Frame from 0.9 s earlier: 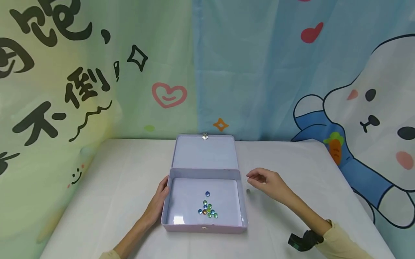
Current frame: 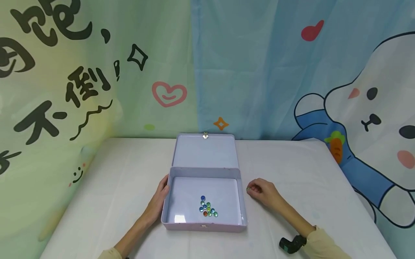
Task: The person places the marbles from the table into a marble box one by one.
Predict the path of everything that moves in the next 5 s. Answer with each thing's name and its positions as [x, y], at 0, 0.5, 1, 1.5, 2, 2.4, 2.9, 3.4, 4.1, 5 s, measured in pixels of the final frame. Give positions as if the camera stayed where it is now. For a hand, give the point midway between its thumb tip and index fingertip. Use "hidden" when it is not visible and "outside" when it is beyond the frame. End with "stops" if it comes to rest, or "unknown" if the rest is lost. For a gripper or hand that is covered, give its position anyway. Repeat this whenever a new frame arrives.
clear greenish glass marble: [248, 190] [248, 189] [249, 189] [247, 170] [229, 182] [214, 186] [186, 194] [178, 199] stops
right hand: [252, 188] [252, 187] [253, 185] [250, 170] [233, 183] [219, 186] [193, 193] [185, 197] [184, 198] [184, 194]

